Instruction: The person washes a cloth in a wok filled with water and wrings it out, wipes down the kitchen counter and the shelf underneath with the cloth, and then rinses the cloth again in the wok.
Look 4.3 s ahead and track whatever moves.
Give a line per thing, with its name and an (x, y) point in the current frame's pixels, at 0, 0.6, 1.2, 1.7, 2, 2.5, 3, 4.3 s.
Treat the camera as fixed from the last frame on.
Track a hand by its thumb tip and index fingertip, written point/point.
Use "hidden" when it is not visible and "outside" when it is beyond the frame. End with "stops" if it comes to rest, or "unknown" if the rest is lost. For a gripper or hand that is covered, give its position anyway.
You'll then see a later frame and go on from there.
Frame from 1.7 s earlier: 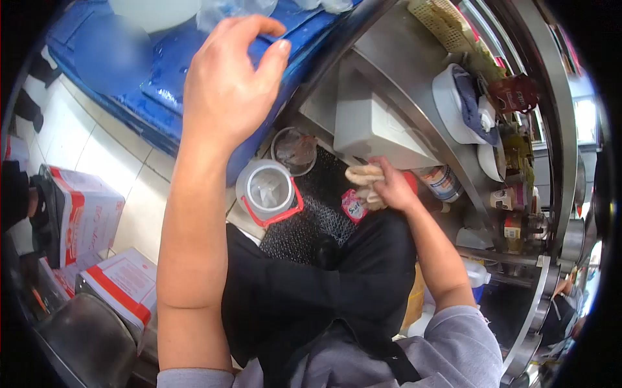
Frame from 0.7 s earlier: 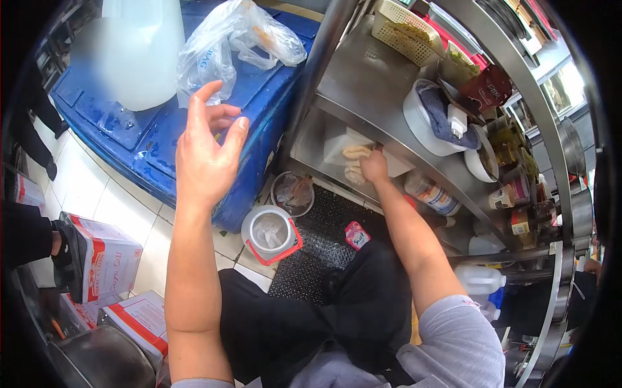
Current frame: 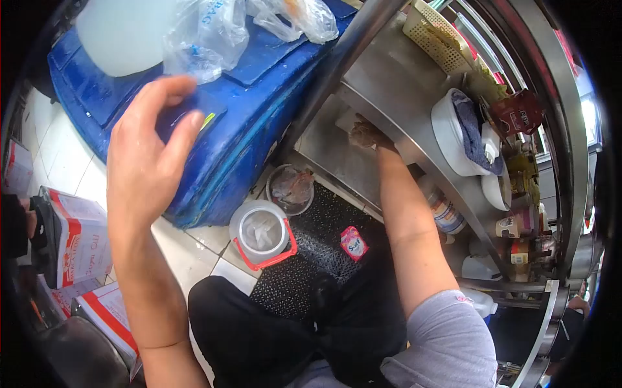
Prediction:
beige cloth: (362, 135) (333, 140) (317, 138) (304, 179) (320, 155) (310, 140) hidden (319, 124)
left hand: (193, 109)/(191, 77) (203, 119)/(191, 83) (200, 107)/(186, 72) (204, 110)/(198, 69) (204, 110)/(198, 73) (198, 111)/(192, 72) (196, 112)/(185, 76) (208, 105)/(191, 72)
right hand: (357, 127)/(360, 115) (338, 131)/(342, 123) (316, 126)/(311, 118) (311, 182)/(296, 174) (324, 151)/(319, 138) (308, 157)/(305, 136) (326, 116)/(327, 106) (310, 113)/(306, 102)

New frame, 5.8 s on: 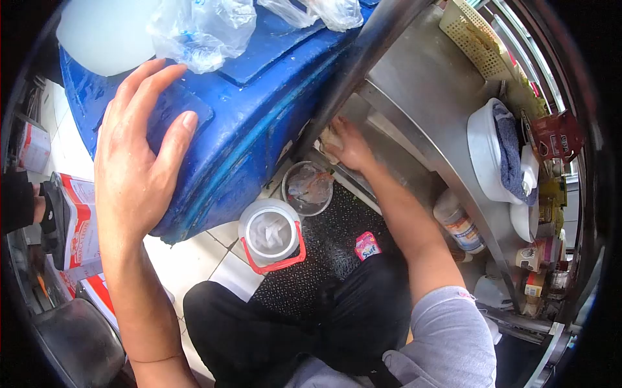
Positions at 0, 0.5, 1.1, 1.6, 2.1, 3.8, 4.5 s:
beige cloth: (329, 141) (341, 184) (328, 185) (325, 172) (322, 161) (348, 115) (344, 187)
left hand: (184, 115)/(175, 73) (187, 113)/(179, 74) (178, 119)/(174, 79) (177, 126)/(153, 84) (173, 122)/(164, 82) (174, 123)/(144, 72) (162, 114)/(136, 49)
right hand: (331, 142)/(338, 119) (352, 185)/(340, 173) (341, 187)/(325, 177) (363, 101)/(365, 91) (333, 175)/(316, 165) (332, 110)/(335, 96) (352, 189)/(341, 180)

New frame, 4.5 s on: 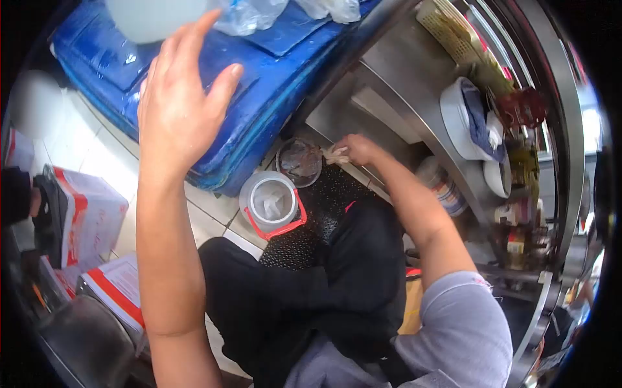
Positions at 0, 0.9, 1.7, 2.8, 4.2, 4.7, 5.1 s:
beige cloth: (336, 155) (364, 171) (362, 201) (362, 199) (388, 146) (392, 167) (375, 168)
metal bowl holding a plastic bag: (299, 162) (299, 162) (299, 162) (343, 162) (342, 103) stops
left hand: (233, 66)/(217, 12) (232, 66)/(214, 9) (240, 68)/(222, 26) (215, 81)/(201, 46) (272, 82)/(243, 36) (218, 77)/(201, 40) (216, 81)/(196, 43)
right hand: (343, 156)/(333, 150) (363, 182)/(363, 177) (351, 193)/(358, 193) (364, 188)/(361, 180) (387, 154)/(389, 149) (396, 175)/(389, 160) (384, 172)/(379, 159)

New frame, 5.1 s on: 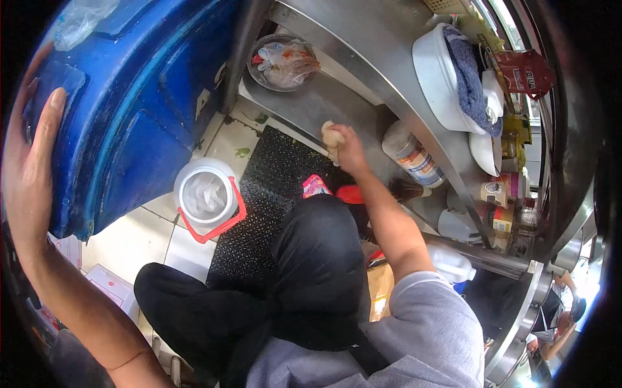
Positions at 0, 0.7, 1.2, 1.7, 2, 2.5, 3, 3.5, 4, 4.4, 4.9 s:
beige cloth: (331, 139) (294, 150) (278, 180) (275, 220) stops
metal bowl holding a plastic bag: (282, 63) (282, 63) (282, 63) (282, 63) (282, 63) (282, 63) (282, 63) (282, 63) (282, 63) (282, 63) (324, 99)
round red lid: (351, 194) (351, 194) (351, 194) (344, 179) (327, 179) (191, 219) (213, 214) (216, 212) (220, 210) (224, 208) (211, 214)
right hand: (342, 142)/(335, 128) (309, 149)/(296, 142) (292, 185)/(281, 179) (337, 192)/(338, 185) (334, 187)/(335, 181) (249, 173)/(246, 169) (242, 198)/(233, 197) (241, 194)/(234, 194) (273, 172)/(270, 176) (317, 133)/(311, 134) (338, 122)/(346, 119)

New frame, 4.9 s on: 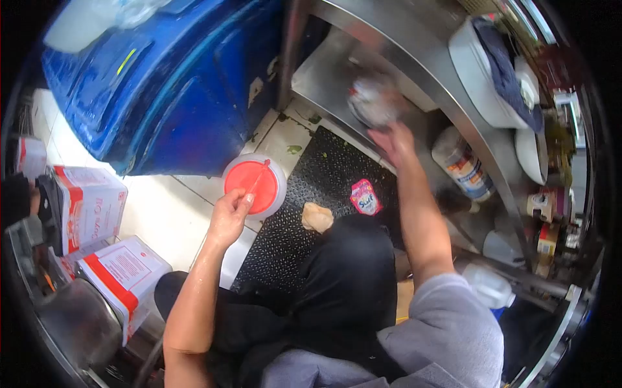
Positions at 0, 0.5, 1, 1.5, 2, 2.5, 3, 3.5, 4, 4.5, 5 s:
white cutting board: (408, 87) (408, 87) (409, 56) hidden hidden hidden hidden hidden hidden hidden hidden
metal bowl holding a plastic bag: (374, 101) (422, 142) stops
white plastic jar with red handle: (257, 186) (261, 188) (255, 199) (280, 166) (340, 84) (335, 64) stops
round red lid: (251, 186) (257, 182) (252, 196) (283, 160) (355, 70) (343, 44) stops
pink Surf detergent sachet: (364, 198) (364, 198) (364, 198) (364, 198) (364, 198) (364, 198) (367, 198) (362, 198) (364, 143) (369, 109) (373, 85)
left hand: (249, 195)/(251, 196) (250, 186)/(259, 190) (262, 203)/(266, 204) (284, 168)/(287, 166) (374, 86)/(373, 86) (276, 160)/(293, 132) (223, 213)/(227, 188) (201, 218)/(201, 196) (213, 233)/(223, 186) (120, 39)/outside (128, 69)/(139, 27)
right hand: (387, 122)/(396, 122) (410, 143)/(395, 137) (433, 69)/(448, 56) (393, 47)/(396, 46) (384, 121)/(360, 114) (371, 133)/(362, 124) (376, 189)/(376, 179) (366, 183)/(364, 181) (385, 152)/(389, 154) (387, 80)/(389, 81) (324, 227)/(319, 206)

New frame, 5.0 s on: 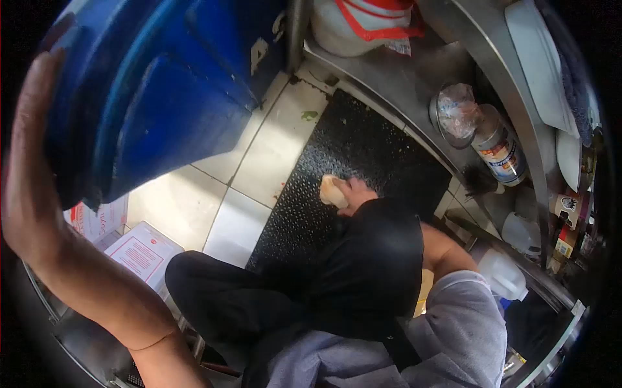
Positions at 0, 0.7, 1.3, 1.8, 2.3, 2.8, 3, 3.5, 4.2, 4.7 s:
beige cloth: (333, 191) (418, 70) (332, 128) (341, 89) (383, 117) (262, 204) (254, 187) (222, 172) (234, 152) (324, 120)
right hand: (345, 204)/(340, 181) (421, 79)/(427, 76) (355, 120)/(342, 102) (344, 91)/(335, 74) (397, 129)/(383, 122) (285, 222)/(245, 179) (266, 198)/(243, 161) (243, 186)/(215, 155) (244, 166)/(229, 141) (340, 123)/(335, 63)

